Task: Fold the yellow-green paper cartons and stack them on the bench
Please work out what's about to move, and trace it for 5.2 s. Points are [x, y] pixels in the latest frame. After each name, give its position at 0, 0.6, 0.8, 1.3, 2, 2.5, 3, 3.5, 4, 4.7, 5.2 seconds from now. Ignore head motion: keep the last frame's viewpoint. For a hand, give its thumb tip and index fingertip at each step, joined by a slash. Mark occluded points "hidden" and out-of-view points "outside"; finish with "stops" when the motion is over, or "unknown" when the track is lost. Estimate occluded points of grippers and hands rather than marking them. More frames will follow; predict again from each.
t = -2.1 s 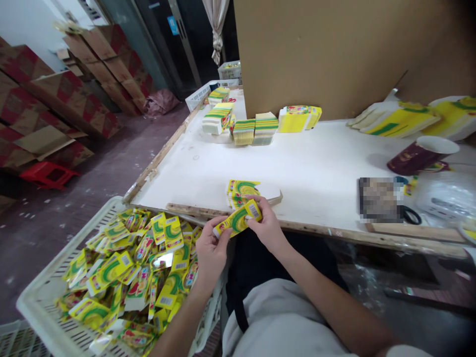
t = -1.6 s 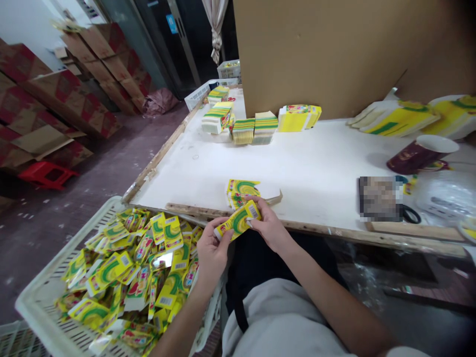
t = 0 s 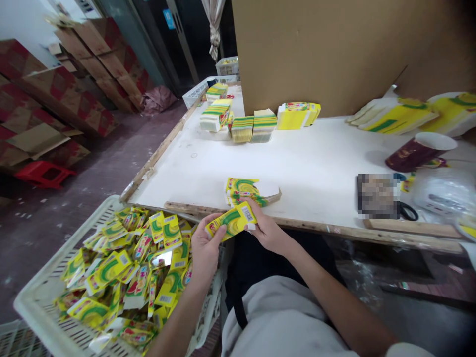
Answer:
yellow-green paper carton: [247, 187] [247, 187] [245, 189] [208, 215] [231, 214] [241, 221] [248, 228] [248, 210] [246, 219] [243, 219] [240, 211]
right hand: [245, 225]/[243, 195] [263, 191]/[256, 180] [261, 194]/[253, 185] [234, 221]/[236, 209] [244, 219]/[248, 216] [256, 225]/[244, 221] [252, 216]/[240, 205] [260, 209]/[256, 186] [259, 223]/[247, 216] [254, 225]/[242, 217] [263, 205]/[259, 183]

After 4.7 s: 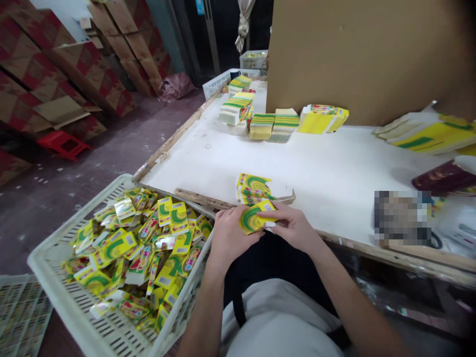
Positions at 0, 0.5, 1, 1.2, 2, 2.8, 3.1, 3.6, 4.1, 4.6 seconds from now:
yellow-green paper carton: [257, 216] [255, 208] [260, 211] [264, 218] [138, 232] hidden hidden hidden hidden hidden
yellow-green paper carton: [257, 184] [257, 184] [257, 184] [257, 184] [257, 184] [255, 188] [255, 187] [234, 213] [229, 220] [228, 219]
left hand: [260, 231]/[251, 209] [261, 223]/[248, 204] [264, 226]/[254, 203] [268, 229]/[262, 205] [127, 252]/[151, 209] [243, 206]/[245, 204] [246, 207]/[247, 204] [226, 206]/[234, 200] [214, 208]/[228, 206] [221, 207]/[223, 204]
right hand: [266, 225]/[255, 214] [278, 205]/[277, 183] [273, 208]/[264, 189] [271, 206]/[260, 195] [283, 194]/[275, 187] [274, 196]/[265, 187] [275, 198]/[265, 186] [255, 223]/[253, 209] [242, 242]/[240, 223] [245, 241]/[240, 223]

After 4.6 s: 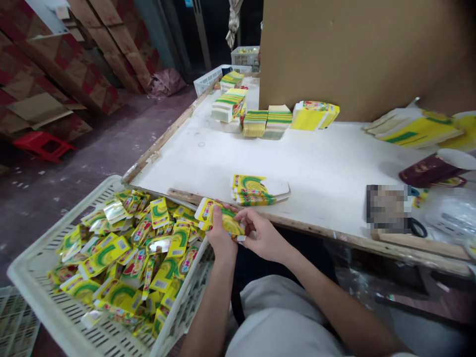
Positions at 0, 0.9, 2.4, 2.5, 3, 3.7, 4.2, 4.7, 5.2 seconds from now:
yellow-green paper carton: [223, 219] [223, 219] [225, 220] [226, 219] [231, 220] [245, 218] [252, 210] [250, 204] [244, 212]
left hand: [216, 207]/[218, 203] [221, 206]/[219, 204] [223, 207]/[224, 206] [224, 209]/[226, 204] [229, 218]/[233, 207] [234, 211]/[232, 210] [237, 207]/[245, 209] [241, 209]/[249, 212] [232, 207]/[237, 217]
right hand: [241, 240]/[236, 223] [241, 239]/[235, 224] [239, 237]/[237, 225] [239, 237]/[240, 224] [247, 240]/[248, 224] [257, 226]/[247, 220] [261, 219]/[260, 218] [263, 216]/[265, 214] [255, 224]/[256, 223]

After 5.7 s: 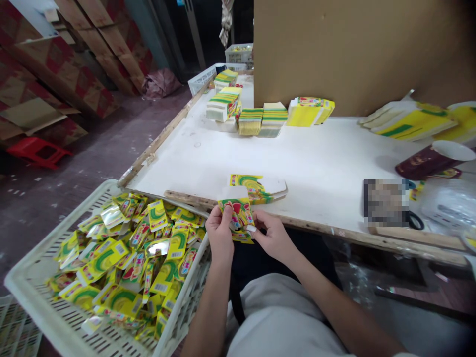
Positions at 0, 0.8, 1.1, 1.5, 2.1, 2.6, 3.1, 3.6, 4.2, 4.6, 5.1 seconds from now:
yellow-green paper carton: [237, 216] [235, 218] [238, 220] [240, 217] [250, 205] [253, 200] [252, 212] [226, 217] [234, 228] [250, 227] [255, 216]
left hand: [231, 207]/[233, 206] [221, 205]/[225, 216] [226, 206]/[229, 216] [234, 206]/[234, 204] [268, 219]/[249, 191] [260, 213]/[248, 193] [259, 224]/[245, 199] [215, 196]/[225, 195] [186, 207]/[234, 191] [254, 247]/[251, 213] [258, 229]/[245, 201]
right hand: [250, 229]/[249, 228] [246, 237]/[244, 232] [245, 238]/[243, 233] [247, 234]/[244, 230] [247, 233]/[244, 227] [257, 237]/[253, 239] [258, 211]/[252, 199] [239, 244]/[237, 222] [265, 218]/[257, 211] [272, 219]/[259, 213] [259, 220]/[254, 205]

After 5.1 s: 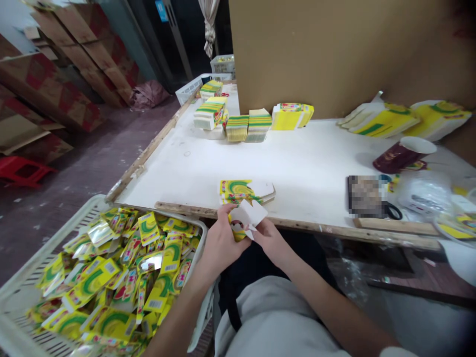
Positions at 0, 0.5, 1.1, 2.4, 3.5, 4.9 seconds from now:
yellow-green paper carton: [245, 220] [242, 225] [233, 229] [169, 264] hidden hidden
yellow-green paper carton: [239, 188] [239, 188] [239, 188] [236, 188] [208, 220] [255, 212]
left hand: [249, 233]/[235, 206] [247, 240]/[245, 226] [234, 243]/[233, 219] [167, 248]/[141, 240] [203, 225]/[208, 201] unknown
right hand: [248, 224]/[243, 210] [236, 234]/[232, 206] [239, 238]/[223, 225] [251, 194]/[242, 186] [229, 227]/[232, 212] [267, 239]/[264, 203]

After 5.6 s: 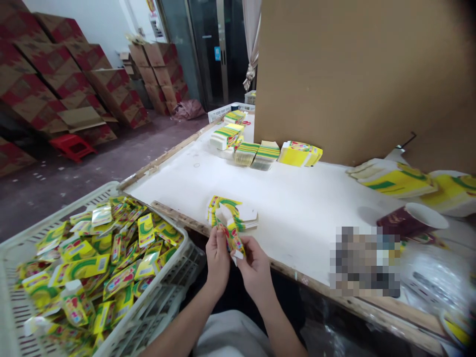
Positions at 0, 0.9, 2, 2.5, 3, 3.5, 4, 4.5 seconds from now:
yellow-green paper carton: [231, 234] [243, 249] [243, 251] [237, 244] [233, 245] [140, 226] [126, 240] [126, 240]
yellow-green paper carton: [229, 206] [229, 206] [229, 206] [229, 206] [229, 206] [229, 206] [226, 209] [201, 229]
left hand: [222, 232]/[230, 235] [248, 266]/[242, 233] [243, 266]/[245, 237] [238, 258]/[236, 231] [231, 256]/[233, 234] [162, 225]/[135, 211] [218, 241]/[217, 231] [205, 223]/[212, 214]
right hand: [232, 254]/[232, 242] [249, 242]/[254, 218] [240, 242]/[241, 226] [240, 250]/[240, 225] [243, 256]/[230, 246] [232, 222]/[229, 205] [241, 218]/[236, 206] [227, 242]/[226, 231]

